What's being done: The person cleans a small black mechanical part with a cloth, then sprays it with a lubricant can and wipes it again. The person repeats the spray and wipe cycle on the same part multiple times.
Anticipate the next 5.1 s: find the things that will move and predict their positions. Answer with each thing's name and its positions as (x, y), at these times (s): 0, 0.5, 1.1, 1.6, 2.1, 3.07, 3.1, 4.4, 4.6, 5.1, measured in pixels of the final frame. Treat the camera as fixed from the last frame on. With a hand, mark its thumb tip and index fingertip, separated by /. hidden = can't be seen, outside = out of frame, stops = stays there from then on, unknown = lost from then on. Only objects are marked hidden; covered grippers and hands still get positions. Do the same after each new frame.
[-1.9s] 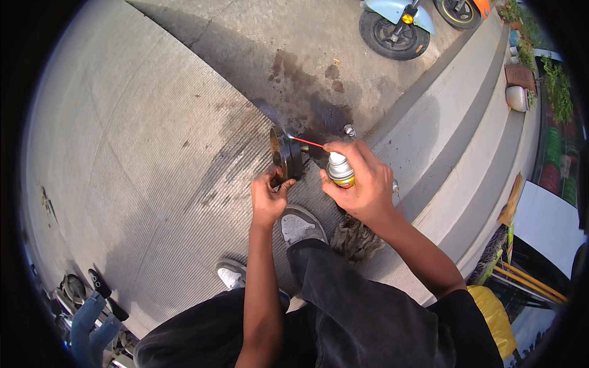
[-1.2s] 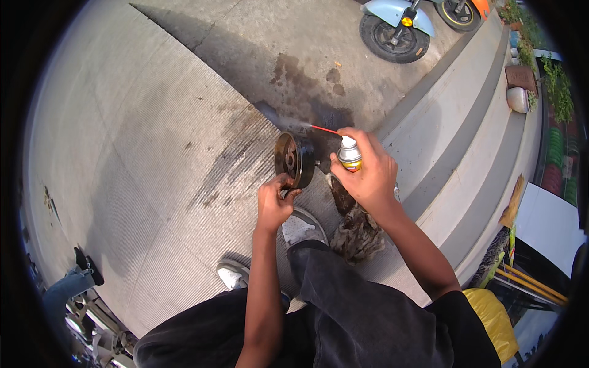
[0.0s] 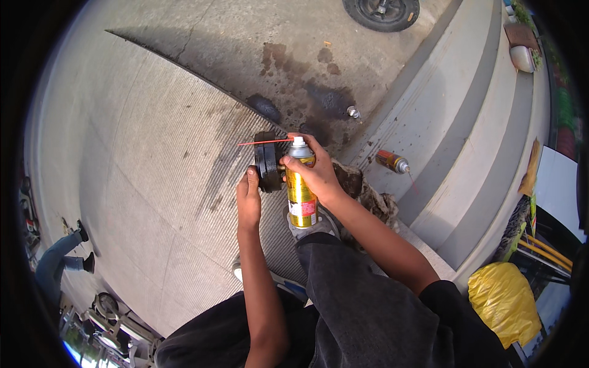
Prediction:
black metal brake drum: (269, 162) (269, 164) (266, 156) (262, 154) (255, 145) (242, 146) stops
yellow spray can with red straw: (302, 186) (303, 195) (325, 182) (323, 189) (318, 188) (304, 170) (303, 170) (296, 170) (304, 191) (308, 179)
left hand: (248, 166)/(264, 174) (229, 163)/(253, 172) (229, 136)/(252, 167) (223, 128)/(246, 153) (220, 117)/(237, 138) (203, 124)/(217, 136) (204, 123)/(217, 135) (209, 116)/(222, 131) (213, 112)/(221, 133) (216, 110)/(228, 131)
right hand: (283, 159)/(288, 138) (286, 171)/(293, 147) (310, 178)/(321, 156) (306, 188)/(315, 166) (303, 184)/(310, 164) (292, 169)/(301, 149) (291, 170)/(301, 149) (282, 169)/(294, 149) (283, 158)/(296, 144) (291, 145)/(293, 137)

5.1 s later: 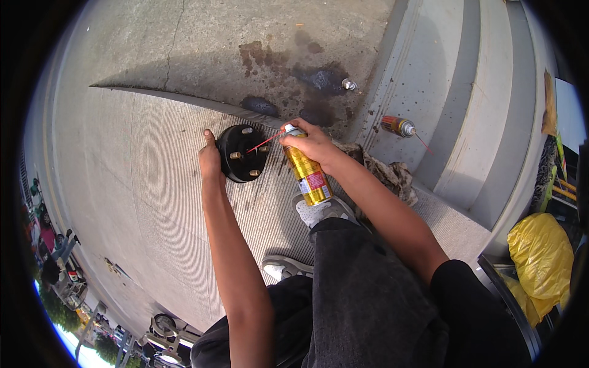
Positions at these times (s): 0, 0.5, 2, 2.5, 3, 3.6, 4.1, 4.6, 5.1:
black metal brake drum: (242, 154) (242, 154) (244, 144) (249, 142) (252, 144) (253, 140) (259, 134) stops
yellow spray can with red straw: (306, 168) (318, 160) (300, 182) (303, 182) (327, 164) (340, 157) (315, 147) (293, 157) (284, 146)
left hand: (205, 128)/(225, 142) (208, 127)/(225, 144) (204, 124)/(220, 136) (225, 111)/(229, 129) (250, 111)/(247, 115) (233, 152)/(237, 134) (248, 147)/(264, 139) (253, 152)/(264, 144) (253, 146)/(264, 139)
right hand: (280, 141)/(282, 132) (289, 137)/(295, 120) (283, 187)/(278, 167) (286, 184)/(282, 166) (309, 168)/(314, 144) (318, 154)/(327, 130) (298, 145)/(302, 124) (276, 154)/(276, 133) (274, 144)/(274, 124)

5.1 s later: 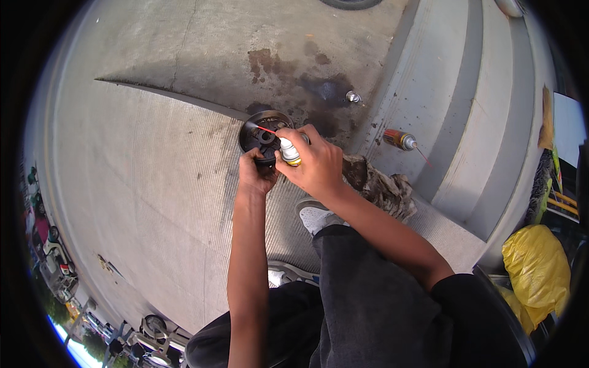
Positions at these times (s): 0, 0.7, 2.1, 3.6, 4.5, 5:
black metal brake drum: (266, 138) (265, 130) (259, 79) hidden (257, 168) (252, 187)
yellow spray can with red straw: (293, 154) (320, 148) (469, 197) (474, 199) stops
left hand: (262, 151)/(272, 146) (260, 146)/(267, 141) (253, 96)/(248, 88) unknown
right hand: (286, 150)/(289, 131) (300, 148)/(301, 128) (482, 198)/(492, 221) unknown

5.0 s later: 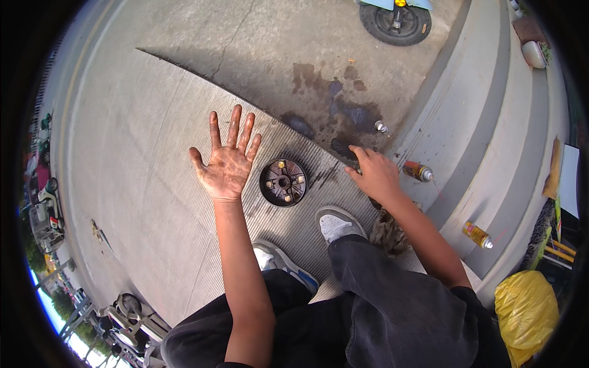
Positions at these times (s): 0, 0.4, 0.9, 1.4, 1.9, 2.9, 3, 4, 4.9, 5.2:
dirty beige rag: (389, 233) (394, 220) (387, 152) (351, 128) (361, 151) (273, 158) (273, 158) (253, 185) (252, 156) (280, 152)
left hand: (188, 147)/(219, 110) (232, 132)/(269, 97) (309, 131)/(364, 106) (273, 133)/(340, 125) (271, 124)/(296, 120) (258, 198)/(258, 202) (258, 198)/(259, 202) (247, 198)/(254, 203) (247, 204)/(253, 206) (270, 194)/(270, 203)
right hand: (348, 176)/(355, 154) (405, 235)/(419, 210) (406, 162)/(402, 151) (344, 112)/(352, 113) (286, 157)/(295, 153) (289, 182)/(276, 181) (290, 182)/(277, 180) (280, 180)/(262, 166) (287, 145)/(270, 123) (294, 158)/(280, 139)

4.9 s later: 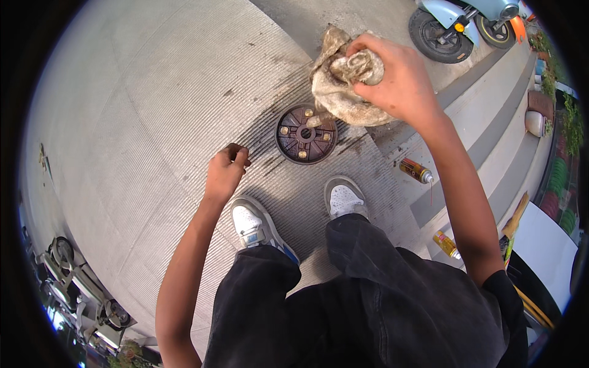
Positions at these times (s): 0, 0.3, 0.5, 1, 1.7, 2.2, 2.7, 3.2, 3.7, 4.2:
black metal brake drum: (306, 134) (306, 134) (308, 134) (308, 134) (310, 133) (306, 133) (304, 133) (327, 135) (305, 129) (265, 128)
dirty beige rag: (350, 81) (330, 97) (322, 97) (318, 94) (323, 96) (368, 123) (348, 134) (351, 130) (360, 104) (276, 92)
left hand: (246, 148)/(248, 153) (278, 144)/(269, 155) (278, 144)/(267, 150) (282, 148)/(270, 155) (286, 146)/(274, 156) (286, 149)/(281, 163) (282, 153)/(276, 162) (321, 169)/(302, 131) (314, 168)/(299, 159) (270, 136)/(272, 131)
right hand: (355, 92)/(348, 59) (331, 111)/(320, 85) (325, 119)/(315, 97) (317, 108)/(310, 96) (316, 106)/(313, 93) (367, 127)/(377, 103) (324, 141)/(336, 117) (344, 126)/(353, 117) (351, 89)/(360, 84) (279, 110)/(275, 88)

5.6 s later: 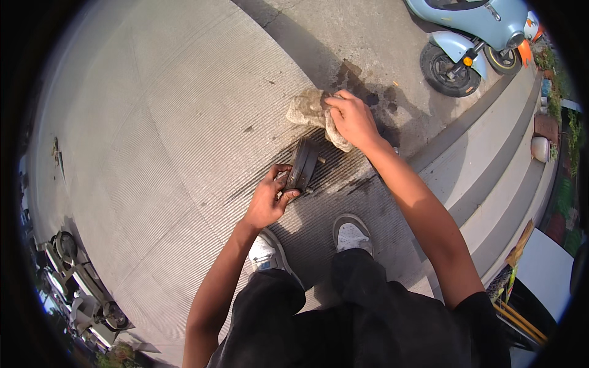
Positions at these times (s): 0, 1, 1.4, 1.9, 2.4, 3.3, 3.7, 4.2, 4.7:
black metal brake drum: (303, 167) (283, 153) hidden hidden hidden (300, 157) (295, 160) (290, 163) (285, 167)
dirty beige rag: (319, 117) (302, 153) (302, 160) (293, 163) (301, 154) (349, 184) (297, 146) (307, 159) (391, 159)
left hand: (300, 193)/(295, 184) (285, 161)/(270, 138) (293, 147)/(290, 144) (302, 146)/(298, 135) (308, 139)/(306, 127) (278, 145)/(288, 129) (293, 143)/(291, 133) (289, 135)/(291, 128) (273, 147)/(277, 141)
right hand: (329, 110)/(324, 104) (302, 168)/(301, 150) (300, 175)/(292, 158) (289, 184)/(291, 151) (307, 175)/(306, 157) (354, 196)/(365, 176) (305, 182)/(283, 160) (328, 190)/(316, 179) (406, 164)/(407, 156)

